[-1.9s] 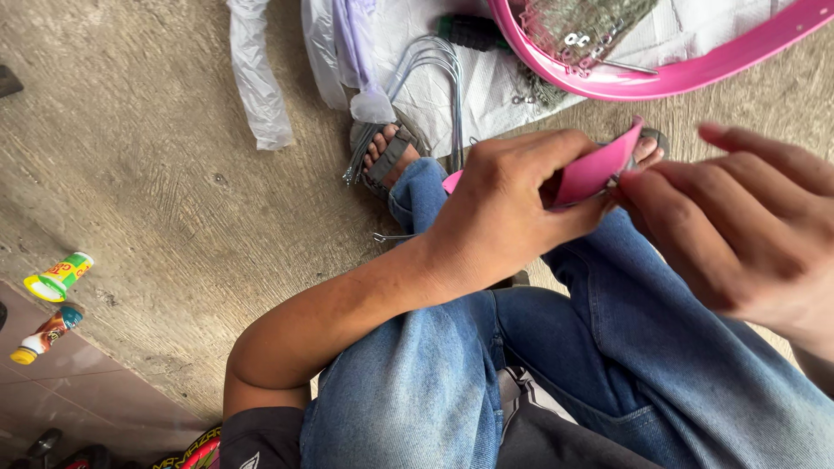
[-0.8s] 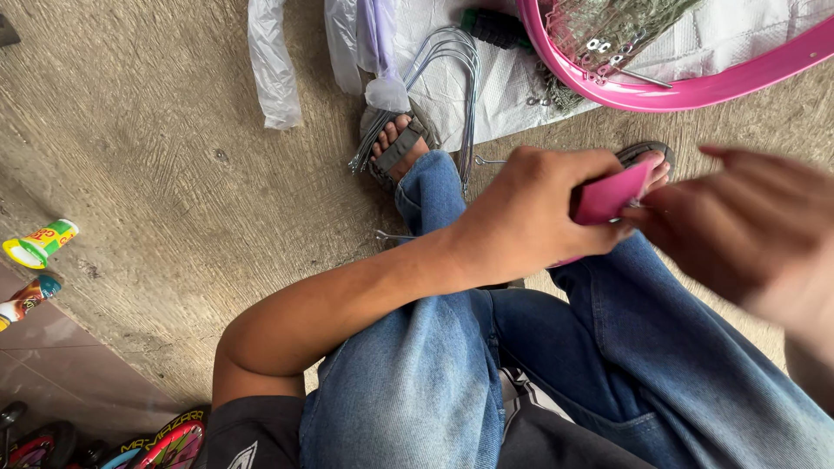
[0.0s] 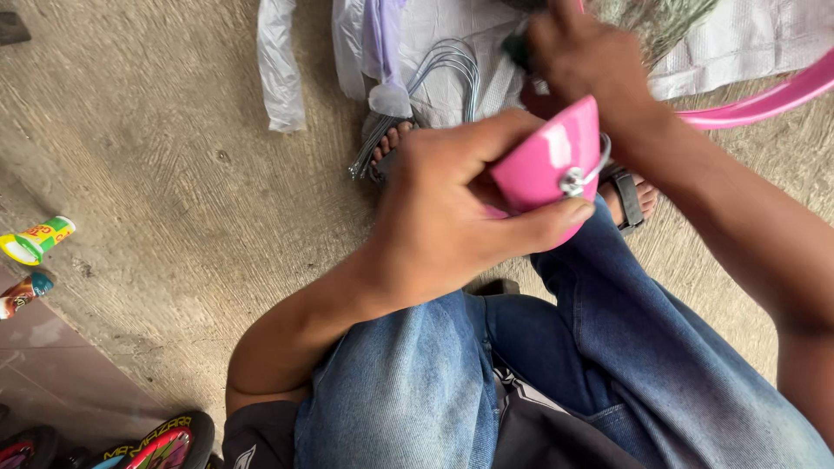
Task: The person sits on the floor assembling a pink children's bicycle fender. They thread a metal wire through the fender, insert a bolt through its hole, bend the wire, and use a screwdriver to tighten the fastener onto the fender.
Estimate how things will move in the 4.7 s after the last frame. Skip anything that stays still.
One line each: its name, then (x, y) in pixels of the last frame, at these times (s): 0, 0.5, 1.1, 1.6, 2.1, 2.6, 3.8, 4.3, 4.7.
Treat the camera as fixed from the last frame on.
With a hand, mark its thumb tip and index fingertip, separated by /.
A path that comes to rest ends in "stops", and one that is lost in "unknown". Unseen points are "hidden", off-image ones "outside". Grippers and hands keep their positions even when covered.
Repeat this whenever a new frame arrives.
pink bicycle fender: (545, 163) (369, 115) (422, 72) (439, 84) (460, 134) outside (296, 86) (330, 88) (328, 90)
green and black screwdriver: (524, 50) (800, 139) (692, 203) (686, 193) (732, 306) (709, 264) (539, 164) (570, 157) (567, 163)
bent metal wire stay: (603, 154) (445, 103) (470, 36) (491, 46) (518, 106) hidden (356, 64) (390, 71) (384, 71)
left hand: (583, 206)/(563, 162) (424, 163)/(371, 106) (465, 99)/(420, 76) (489, 107)/(442, 83) (507, 154)/(473, 138) (571, 28)/(571, 5) (385, 114)/(376, 103) (413, 119)/(402, 110) (415, 120)/(405, 111)
right hand: (537, 82)/(546, 41) (645, 166)/(673, 102) (686, 233)/(726, 160) (696, 270)/(739, 194) (676, 331)/(711, 259) (684, 248)/(722, 190) (603, 188)/(605, 160) (638, 183)/(636, 158) (646, 187)/(632, 173)

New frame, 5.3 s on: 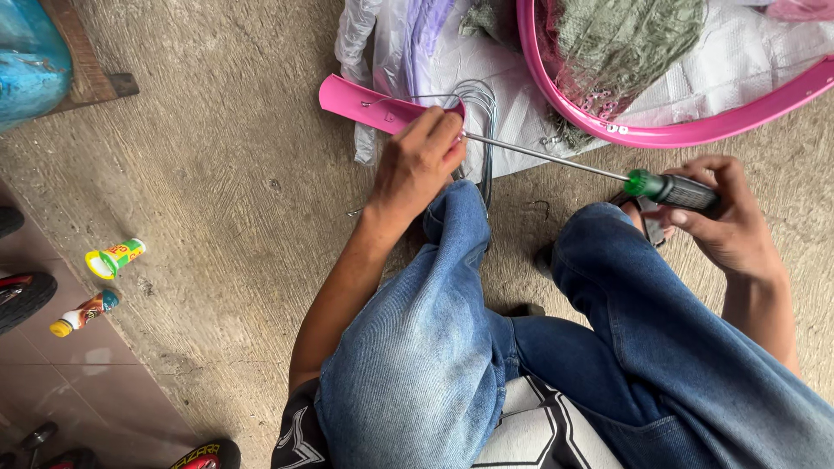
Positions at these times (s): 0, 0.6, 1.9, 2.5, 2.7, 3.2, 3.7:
pink bicycle fender: (383, 112) (383, 113) (389, 118) (374, 124) (380, 113) (395, 84) (399, 93)
green and black screwdriver: (607, 173) (602, 177) (615, 184) (609, 191) (622, 190) (619, 188) (554, 158)
bent metal wire stay: (435, 95) (434, 95) (442, 96) (433, 96) (438, 94) (450, 73) (429, 74)
left hand: (461, 137)/(455, 128) (460, 137)/(453, 126) (467, 137)/(461, 122) (461, 135)/(453, 119) (466, 135)/(459, 116) (477, 124)/(470, 108) (429, 109)/(397, 80)
right hand: (688, 210)/(683, 170) (696, 208)/(676, 186) (701, 220)/(697, 201) (703, 228)/(684, 199) (698, 235)/(707, 206) (729, 197)/(683, 214) (601, 205)/(594, 196)

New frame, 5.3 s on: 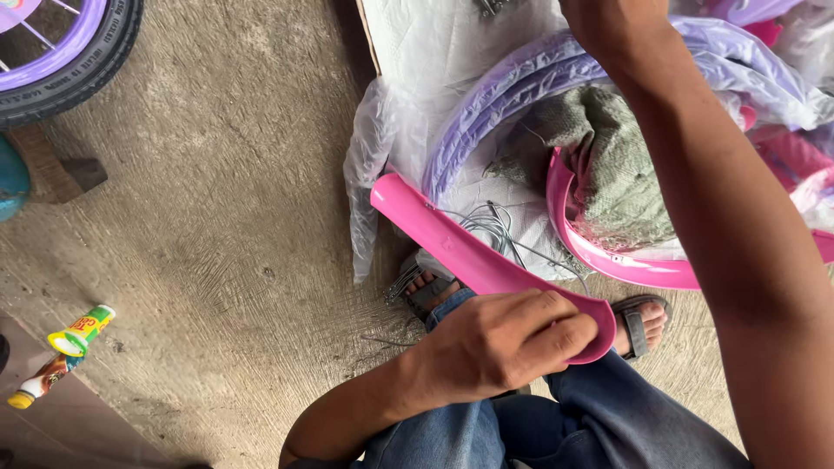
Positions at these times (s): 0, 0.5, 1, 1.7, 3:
pink bicycle fender: (485, 264) (498, 251) (541, 269) (619, 371) (627, 349)
bent metal wire stay: (547, 258) (550, 248) (594, 271) (677, 347) (665, 385)
left hand: (573, 356)/(585, 322) (591, 362)/(585, 353) (572, 429)/(579, 423) outside (602, 424)/(585, 407)

